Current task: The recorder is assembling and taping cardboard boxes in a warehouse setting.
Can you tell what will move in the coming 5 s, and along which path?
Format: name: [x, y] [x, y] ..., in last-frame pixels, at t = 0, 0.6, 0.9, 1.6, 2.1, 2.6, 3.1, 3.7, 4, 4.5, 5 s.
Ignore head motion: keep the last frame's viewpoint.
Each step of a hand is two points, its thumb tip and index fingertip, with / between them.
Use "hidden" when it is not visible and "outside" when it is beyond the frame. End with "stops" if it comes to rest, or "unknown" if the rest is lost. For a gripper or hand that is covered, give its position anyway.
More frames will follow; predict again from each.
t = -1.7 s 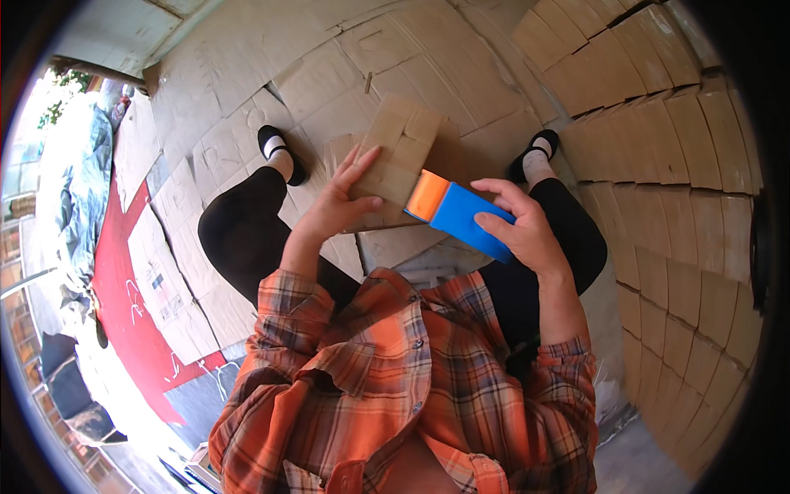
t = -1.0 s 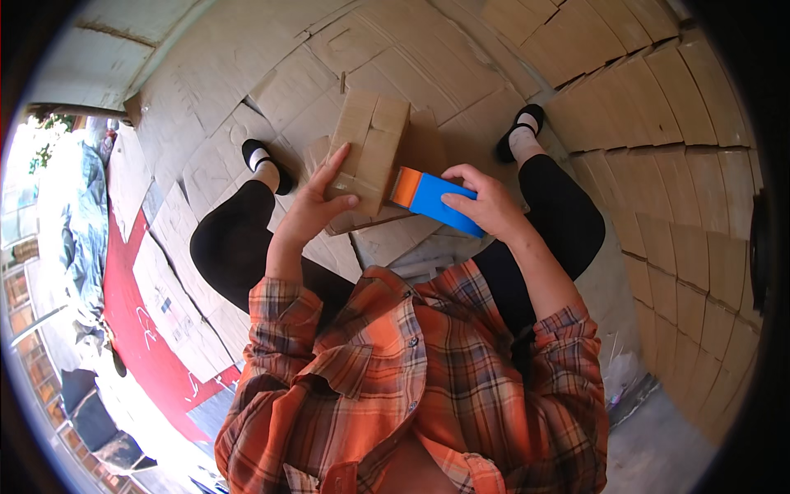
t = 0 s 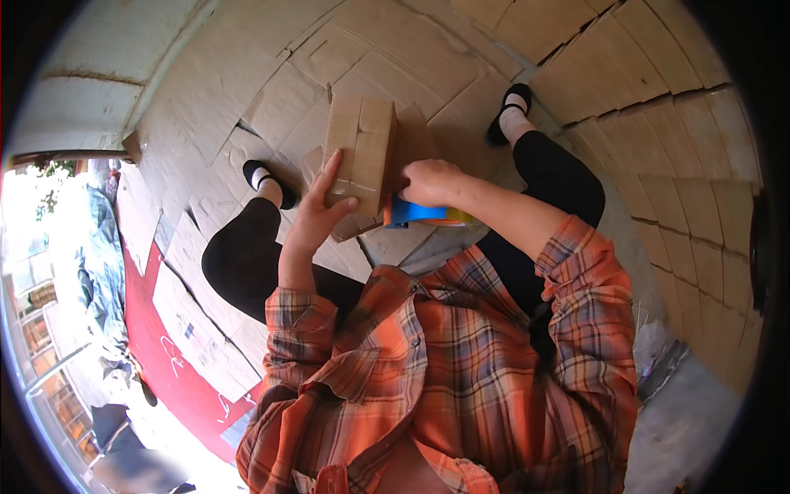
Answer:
blue and orange tape dispenser: [420, 212] [395, 243] [394, 257] [428, 227] [468, 161] [445, 178] [439, 167] [419, 152] [414, 149] [418, 149] [423, 146]
small cardboard box: [360, 156] [359, 150] [358, 149] [368, 147] [378, 159] [362, 158] [362, 158] [362, 158] [362, 158] [371, 161] [371, 160]
left hand: [359, 204]/[342, 152] [356, 200]/[337, 149] [355, 199]/[338, 148] [364, 191]/[322, 131] [366, 189]/[359, 132] [373, 170]/[392, 172] [305, 176]/[307, 180] [293, 168]/[294, 173] [297, 170]/[298, 174] [332, 160]/[336, 164] [318, 169]/[323, 157]
right hand: [410, 193]/[412, 182] [380, 229]/[387, 182] [382, 242]/[387, 199] [427, 218]/[413, 189] [486, 156]/[472, 130] [464, 175]/[451, 144] [456, 163]/[442, 128] [424, 141]/[422, 119] [413, 140]/[414, 117] [418, 140]/[417, 117] [422, 138]/[420, 114]

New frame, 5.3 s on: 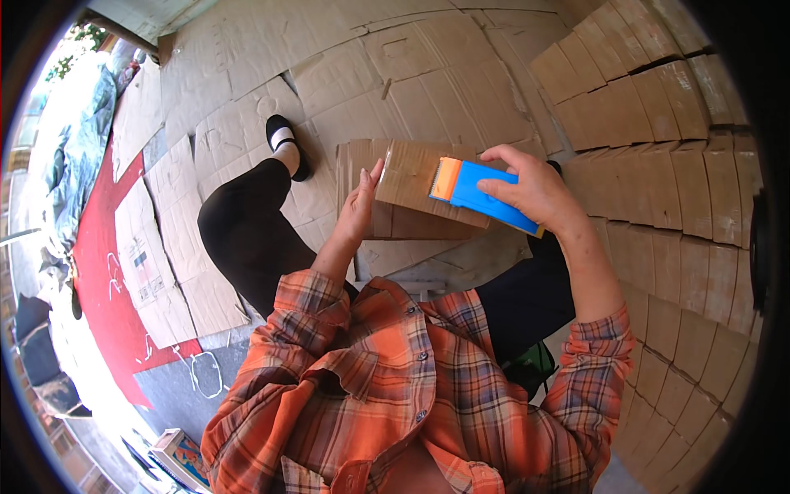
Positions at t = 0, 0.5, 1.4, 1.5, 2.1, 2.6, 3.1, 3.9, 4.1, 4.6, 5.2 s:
blue and orange tape dispenser: [481, 193] [483, 193] [524, 209] [522, 206] [533, 215] [534, 217] [505, 205] [475, 206] [481, 226] [450, 241] [434, 262]
small cardboard box: [427, 183] [427, 180] [432, 180] [430, 178] [422, 174] hidden hidden [433, 174] [436, 173] [421, 167] [435, 178]
left hand: [366, 175]/[381, 164] [409, 205]/[384, 154] [417, 215]/[412, 157] [419, 215]/[414, 155] [467, 223]/[473, 168] unknown
right hand: [487, 187]/[489, 161] [484, 186]/[489, 162] [533, 209]/[531, 185] [530, 207]/[529, 183] [546, 220]/[543, 193] [541, 215]/[542, 194] [504, 198]/[507, 178] [477, 184]/[477, 176] [485, 210]/[487, 190] [448, 227]/[468, 174] [443, 247]/[456, 194]

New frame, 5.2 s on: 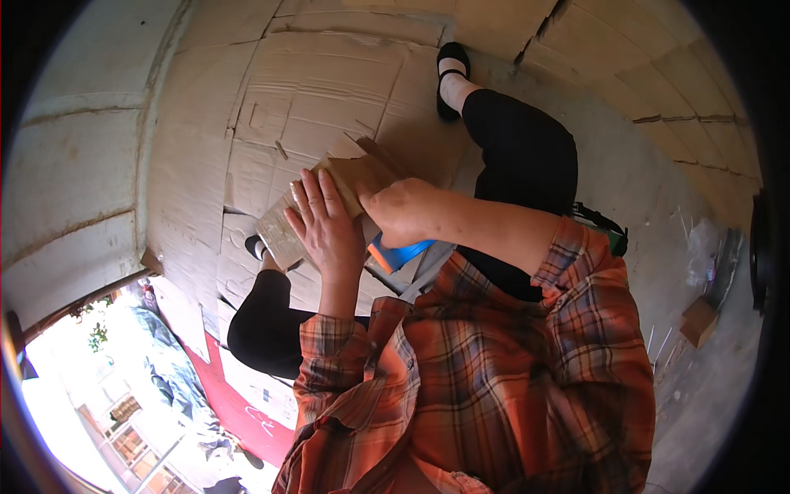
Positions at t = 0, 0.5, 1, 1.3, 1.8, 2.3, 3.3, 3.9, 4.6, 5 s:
blue and orange tape dispenser: [400, 253] [410, 233] [396, 230] [387, 238] [393, 239] [395, 242] [399, 173] [389, 155] [388, 157] [388, 126]
small cardboard box: [315, 210] [315, 208] [312, 204] [311, 206] [321, 199] [329, 195] hidden hidden hidden hidden
left hand: [348, 209]/[321, 171] [351, 209]/[331, 167] [362, 204]/[315, 172] [300, 233]/[260, 221] [285, 234]/[302, 222] [334, 242]/[300, 186] unknown
right hand: [392, 237]/[368, 185] [397, 218]/[371, 173] [398, 215]/[357, 168] [390, 225]/[347, 177] [392, 222]/[354, 172] [391, 224]/[348, 176] [394, 173]/[369, 117] [389, 159]/[370, 95] [392, 156]/[376, 113] [392, 114]/[386, 90]

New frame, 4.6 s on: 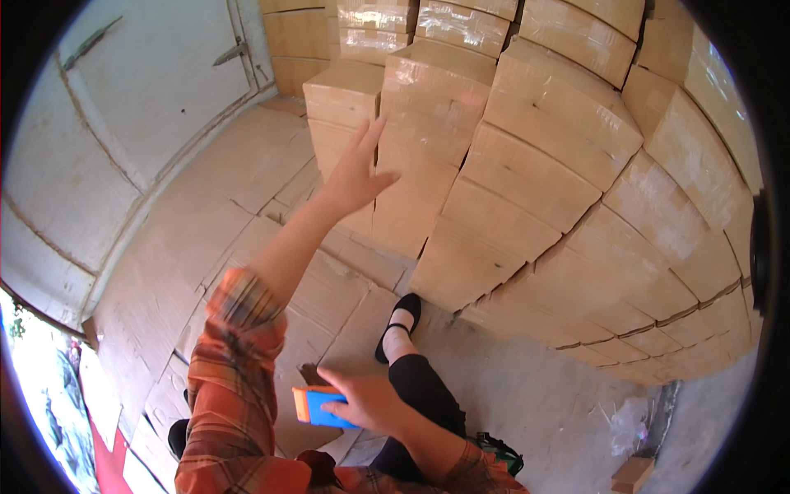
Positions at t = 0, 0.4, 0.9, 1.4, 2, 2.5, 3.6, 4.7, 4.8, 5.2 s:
blue and orange tape dispenser: [326, 406] [331, 382] [342, 386] [335, 388] [338, 387] [318, 426] [318, 432] [320, 441] [316, 442] [308, 440]
small cardboard box: [291, 420] [291, 420] [297, 399] [300, 397] [261, 386] [312, 396] [302, 400] [287, 409] [280, 406] [274, 408]
left hand: [390, 175]/[381, 118] [260, 380]/[248, 356] [260, 428]/[240, 417] [252, 417]/[240, 415] [231, 437]/[228, 427] [306, 462]/[290, 439] [282, 428]/[275, 412] [232, 418]/[222, 399] [224, 411]/[213, 389] [230, 407]/[230, 388]
right hand: [329, 407]/[325, 370] [336, 376]/[337, 352] [339, 380]/[341, 367] [333, 388]/[331, 372] [332, 380]/[332, 365] [289, 422]/[323, 411] [289, 426]/[320, 413] [295, 424]/[316, 421] [289, 425]/[310, 422] [281, 425]/[304, 421]

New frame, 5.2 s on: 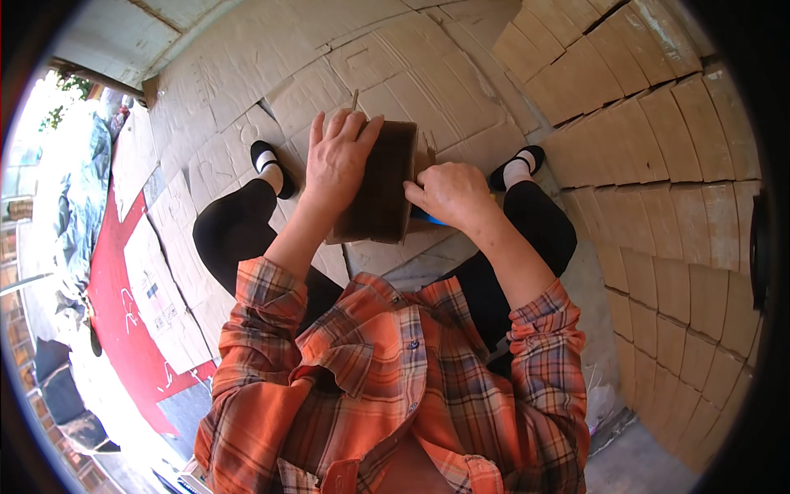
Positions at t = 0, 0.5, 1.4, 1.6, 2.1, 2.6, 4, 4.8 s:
blue and orange tape dispenser: [427, 217] [426, 218] [429, 213] [428, 215] [428, 217] [423, 218] [426, 223] [421, 141]
left hand: [361, 143]/[377, 120] [375, 163]/[386, 153] [375, 215]/[392, 167] [378, 207]/[393, 162] [382, 203]/[407, 151] [387, 170]/[398, 148] [396, 215]/[387, 166] [391, 202]/[391, 171]
right hand: [410, 187]/[431, 195] [406, 187]/[431, 194] [404, 181]/[433, 189] [397, 187]/[437, 195] [398, 199]/[435, 200] [388, 199]/[425, 196] [395, 197]/[425, 200] [442, 132]/[439, 116]

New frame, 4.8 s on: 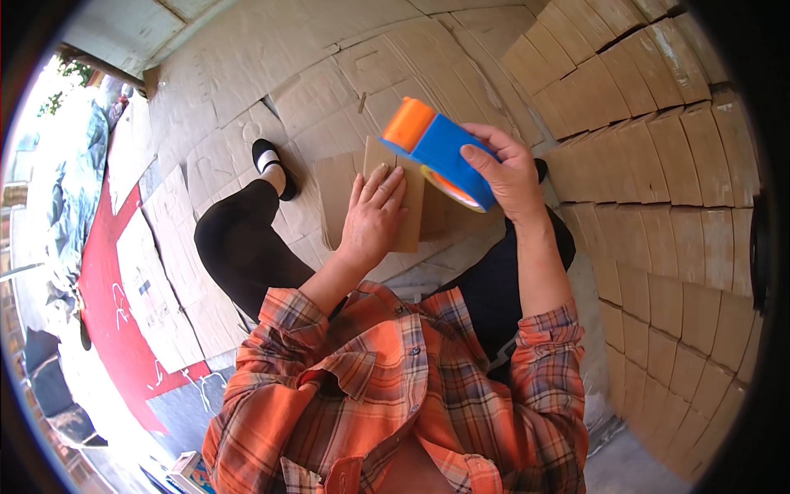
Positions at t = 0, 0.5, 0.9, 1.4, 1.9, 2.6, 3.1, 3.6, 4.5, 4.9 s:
blue and orange tape dispenser: [442, 156] [428, 156] [429, 159] [425, 162] [426, 170] [420, 164] [421, 162] [419, 159] [422, 163] [416, 159]
left hand: [402, 212]/[404, 181] [398, 202]/[401, 192] [358, 146]/[391, 161] [374, 149]/[379, 156] [374, 162]/[373, 163] [368, 160]/[373, 168] [365, 159]/[374, 166] [371, 160]/[370, 169] [375, 191]/[386, 170] [405, 233]/[403, 203]
right hand: [466, 148]/[461, 131] [450, 145]/[443, 160] [447, 145]/[446, 160] [438, 150]/[443, 161] [438, 157]/[447, 167] [427, 153]/[443, 159] [425, 151]/[446, 155] [415, 146]/[443, 149] [419, 147]/[449, 153] [410, 147]/[442, 152]

